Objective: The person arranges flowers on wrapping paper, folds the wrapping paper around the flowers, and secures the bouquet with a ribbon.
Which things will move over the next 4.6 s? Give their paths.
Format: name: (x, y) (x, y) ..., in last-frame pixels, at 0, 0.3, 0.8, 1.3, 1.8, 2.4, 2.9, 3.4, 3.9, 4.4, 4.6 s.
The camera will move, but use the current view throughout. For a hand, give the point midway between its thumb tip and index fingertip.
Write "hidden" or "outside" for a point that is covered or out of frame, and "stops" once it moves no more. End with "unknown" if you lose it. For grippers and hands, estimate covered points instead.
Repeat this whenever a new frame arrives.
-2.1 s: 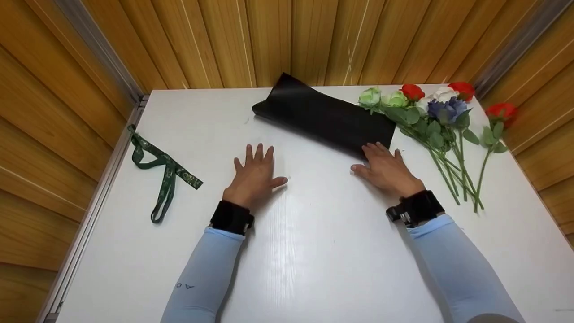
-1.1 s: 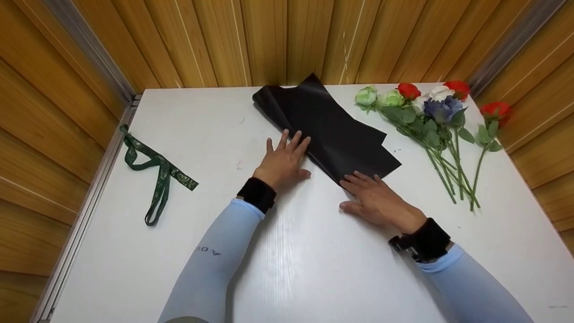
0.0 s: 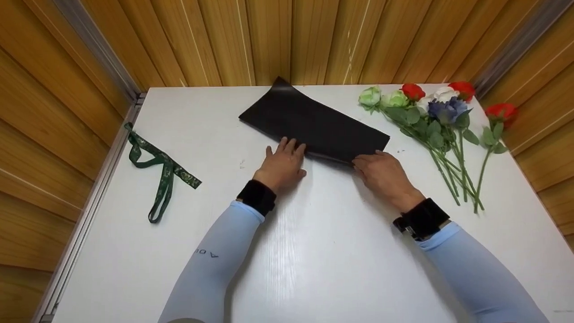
black wrapping paper: (314, 126) (320, 122) (318, 144) (316, 146) (317, 147) (297, 164) (294, 175) (306, 171) (310, 168) stops
left hand: (310, 160) (308, 152) (308, 169) (310, 179) (307, 177) (221, 133) (242, 158) (274, 179) (272, 182) unknown
right hand: (359, 168) (359, 168) (361, 179) (382, 162) (369, 160) (313, 219) (338, 190) (350, 186) (359, 180) (360, 178) unknown

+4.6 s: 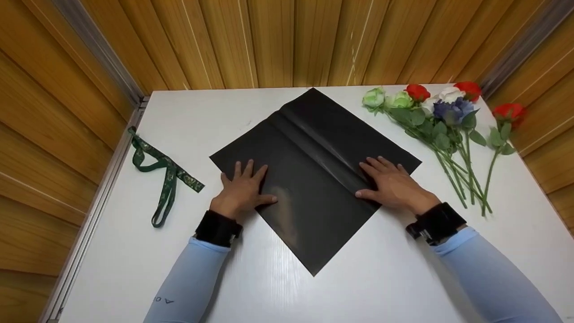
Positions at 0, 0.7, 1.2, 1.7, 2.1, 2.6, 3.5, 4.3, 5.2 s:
pale green rose with leafy stem: (422, 125) (422, 125) (422, 125) (422, 125) (422, 125) (420, 122) (424, 110) (335, 110) (306, 125)

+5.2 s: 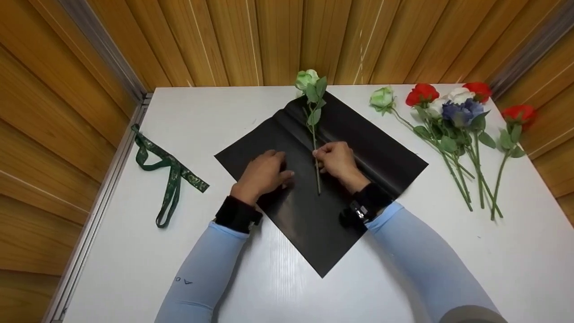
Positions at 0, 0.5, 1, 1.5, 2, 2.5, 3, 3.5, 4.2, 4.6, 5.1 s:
pale green rose with leafy stem: (313, 126) (307, 117) (298, 124) stops
left hand: (295, 167) (314, 164) (306, 161) (306, 160) (307, 161) (309, 159) (302, 163) (305, 175) unknown
right hand: (318, 157) (312, 154) (336, 166) (336, 169) (336, 169) (338, 165) (396, 152) (440, 154) (456, 170) (438, 157) (447, 151)

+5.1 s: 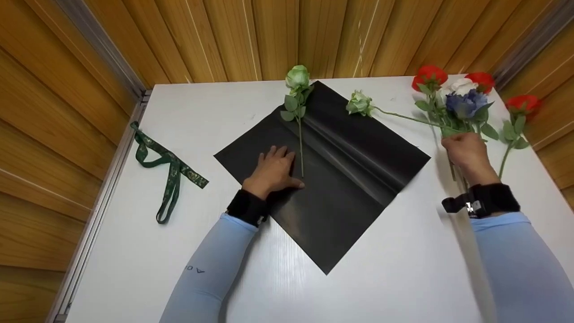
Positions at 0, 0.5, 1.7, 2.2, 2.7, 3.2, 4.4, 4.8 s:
pale green rose with bare stem: (407, 118) (405, 126) (329, 104) (315, 118) stops
red rose: (441, 121) (426, 128) stops
right hand: (448, 144) (445, 147) (336, 142) (319, 150) (316, 150) (318, 147) (429, 147) (441, 158)

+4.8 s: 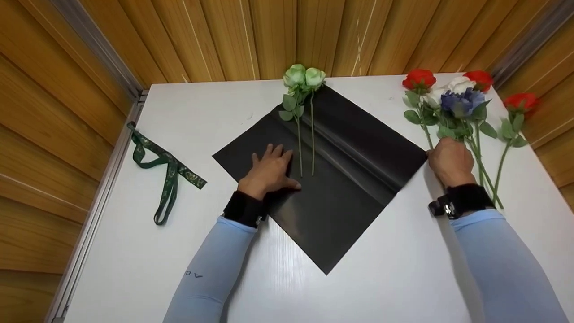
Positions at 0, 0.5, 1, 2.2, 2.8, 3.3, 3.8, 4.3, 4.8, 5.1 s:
red rose: (425, 127) (422, 107) (351, 99) (327, 118) stops
right hand: (440, 156) (436, 143) (353, 134) (336, 147) (334, 148) (339, 145) (339, 144) (338, 146) (351, 144) (375, 144)

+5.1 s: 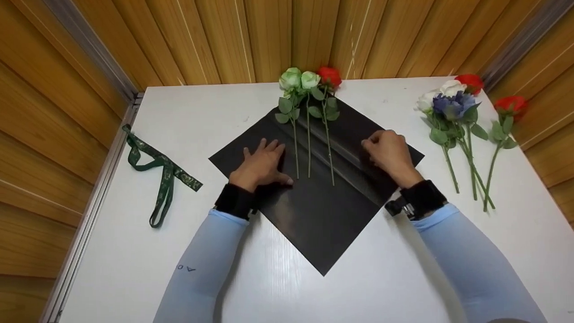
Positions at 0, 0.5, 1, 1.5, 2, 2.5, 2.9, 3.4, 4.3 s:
white rose: (441, 136) (441, 136) (435, 137) (426, 128) (390, 94) (316, 98) (305, 112) stops
right hand: (370, 146) (430, 157) (447, 169) (439, 161) (406, 134) (320, 129) (312, 142) (309, 144) (321, 141)

